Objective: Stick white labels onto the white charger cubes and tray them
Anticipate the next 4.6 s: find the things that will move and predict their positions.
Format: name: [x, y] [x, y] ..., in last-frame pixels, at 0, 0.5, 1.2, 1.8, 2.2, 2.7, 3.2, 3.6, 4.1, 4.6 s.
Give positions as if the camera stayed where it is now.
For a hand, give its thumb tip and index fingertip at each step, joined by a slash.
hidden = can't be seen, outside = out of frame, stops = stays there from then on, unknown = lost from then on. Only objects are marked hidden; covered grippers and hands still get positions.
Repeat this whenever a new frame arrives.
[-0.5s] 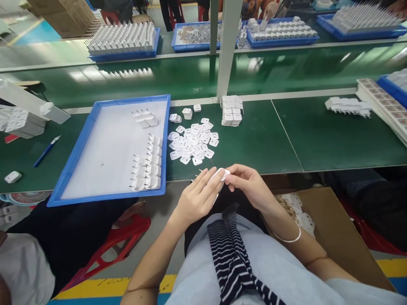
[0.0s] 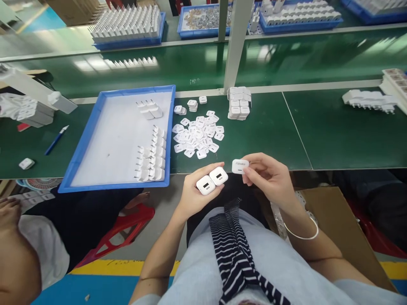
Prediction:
pair of white charger cubes: [212, 180] [219, 183] [220, 182] [220, 182] [220, 182] [225, 186] [224, 186] [225, 187] [225, 189] [225, 191]
white printed label: [240, 166] [227, 178] [228, 177] [227, 176] [226, 177] [233, 180] [232, 181] [233, 182] [232, 183] [233, 186]
left hand: [223, 186]/[223, 166] [226, 187]/[229, 170] [227, 187]/[231, 169] [227, 186]/[231, 169] [227, 186]/[231, 169] [230, 190]/[237, 172] [230, 189]/[236, 173] [231, 191]/[238, 175] [229, 192]/[237, 174] [228, 194]/[238, 177]
right hand: [243, 169]/[240, 166] [234, 177]/[221, 170] [234, 175]/[223, 170] [233, 175]/[229, 164] [231, 174]/[236, 168] [240, 182]/[236, 172] [237, 180]/[233, 172] [236, 181]/[234, 175] [235, 186]/[247, 178] [235, 187]/[254, 176]

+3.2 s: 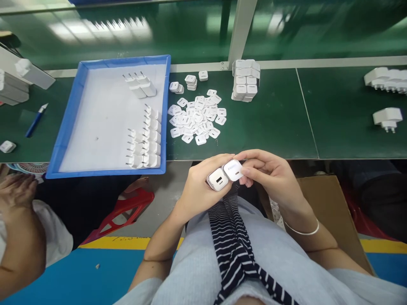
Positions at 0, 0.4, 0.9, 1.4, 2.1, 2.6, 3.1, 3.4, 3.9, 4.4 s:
pair of white charger cubes: [225, 175] [225, 177] [225, 178] [226, 181] [222, 177] [209, 171] [204, 169] [208, 169] [218, 173] [222, 174]
white printed label: [233, 170] [234, 172] [234, 173] [235, 176] [230, 171] [216, 165] [210, 165] [214, 164] hidden hidden
white printed label: hidden hidden hidden hidden hidden hidden [217, 136] [220, 141] [220, 174] [222, 175]
left hand: [230, 179]/[239, 161] [232, 181]/[241, 163] [229, 181]/[239, 163] [228, 183]/[241, 166] [230, 181]/[236, 161] [223, 176]/[220, 156] [215, 175]/[212, 157] [219, 175]/[217, 157] [234, 179]/[236, 162] [236, 177]/[241, 163]
right hand: [240, 169]/[235, 161] [239, 171]/[236, 163] [237, 176]/[251, 167] [237, 178]/[258, 165] [230, 172]/[251, 164] [215, 168]/[225, 158] [218, 140]/[217, 134] [222, 143]/[221, 140] [223, 175]/[219, 171] [225, 175]/[219, 172]

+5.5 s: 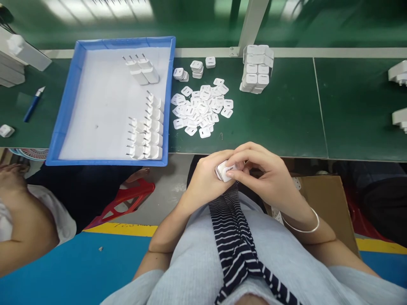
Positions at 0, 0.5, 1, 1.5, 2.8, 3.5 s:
white printed label: [225, 171] [225, 170] [224, 171] [224, 170] [216, 174] [218, 175]
left hand: [242, 172]/[244, 169] [239, 171]/[243, 158] [238, 170]/[242, 163] [236, 170]/[240, 163] [241, 184]/[246, 159] [238, 177]/[245, 158]
right hand: [229, 172]/[227, 171] [229, 170]/[224, 170] [229, 167]/[222, 167] [228, 169]/[223, 162] [242, 161]/[243, 148] [225, 170]/[230, 152]

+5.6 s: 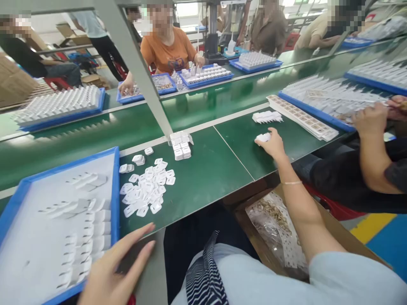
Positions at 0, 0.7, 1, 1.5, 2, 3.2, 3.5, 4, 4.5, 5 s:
pair of white charger cubes: [263, 139] [110, 276] [98, 293] [96, 298] [133, 254] [153, 249] [156, 248] [163, 242] [167, 238] [178, 230]
white printed label: hidden hidden hidden [158, 187] [165, 211] [173, 231] [174, 230] [179, 226] [183, 222] [193, 215]
white printed label: hidden hidden hidden hidden hidden [170, 214] [170, 213] [175, 211] [177, 209] [185, 203]
right hand: [254, 143]/[266, 130] [159, 265]/[146, 229] [155, 195]/[160, 189] [155, 194]/[161, 187] [167, 217]/[160, 210] [177, 235]/[172, 228] [176, 232]/[174, 225] [180, 228]/[179, 222] [183, 226]/[184, 216] [191, 219]/[195, 204]

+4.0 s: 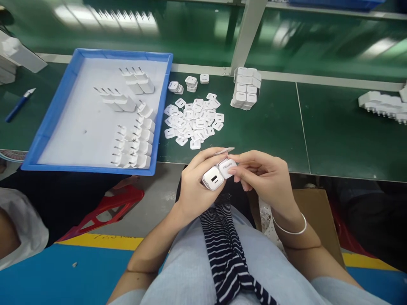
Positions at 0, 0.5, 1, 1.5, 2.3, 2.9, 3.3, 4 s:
pair of white charger cubes: [219, 174] [223, 172] [234, 171] [235, 168] [217, 163] [209, 162] [206, 165] [210, 166]
white printed label: [228, 168] [231, 166] [241, 165] [244, 165] [225, 156] [214, 151] [210, 153] [214, 154]
white printed label: [226, 151] [228, 150] [240, 149] [246, 148] [253, 142] [205, 168] [205, 171] [207, 171]
left hand: [228, 174]/[233, 158] [231, 172]/[237, 157] [237, 171]/[249, 157] [249, 176]/[253, 155] [231, 165]/[229, 147] [216, 162]/[212, 145] [212, 162]/[209, 146] [218, 163]/[215, 148]
right hand: [228, 170]/[228, 164] [230, 170]/[232, 161] [241, 168]/[245, 156] [249, 165]/[253, 158] [253, 147]/[255, 137] [210, 172]/[208, 163] [208, 174]/[209, 168] [209, 172]/[211, 167]

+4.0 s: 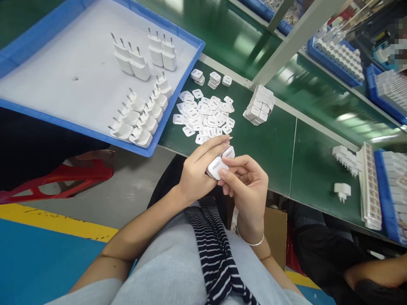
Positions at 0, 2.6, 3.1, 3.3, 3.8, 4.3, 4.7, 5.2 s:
pair of white charger cubes: [221, 164] hidden hidden hidden [87, 93] stops
pair of white charger cubes: [342, 190] [356, 183] [335, 138] [339, 137] [312, 150] [235, 160] [223, 163] [223, 177]
white printed label: hidden hidden hidden hidden [221, 149] [242, 147] [238, 155] [232, 158]
right hand: [219, 170]/[222, 165] [338, 176]/[355, 179] [320, 137]/[330, 138] [324, 135]/[340, 137] [290, 150]/[312, 143] [215, 176]/[251, 163] [243, 170]/[248, 158] [245, 162]/[230, 164]

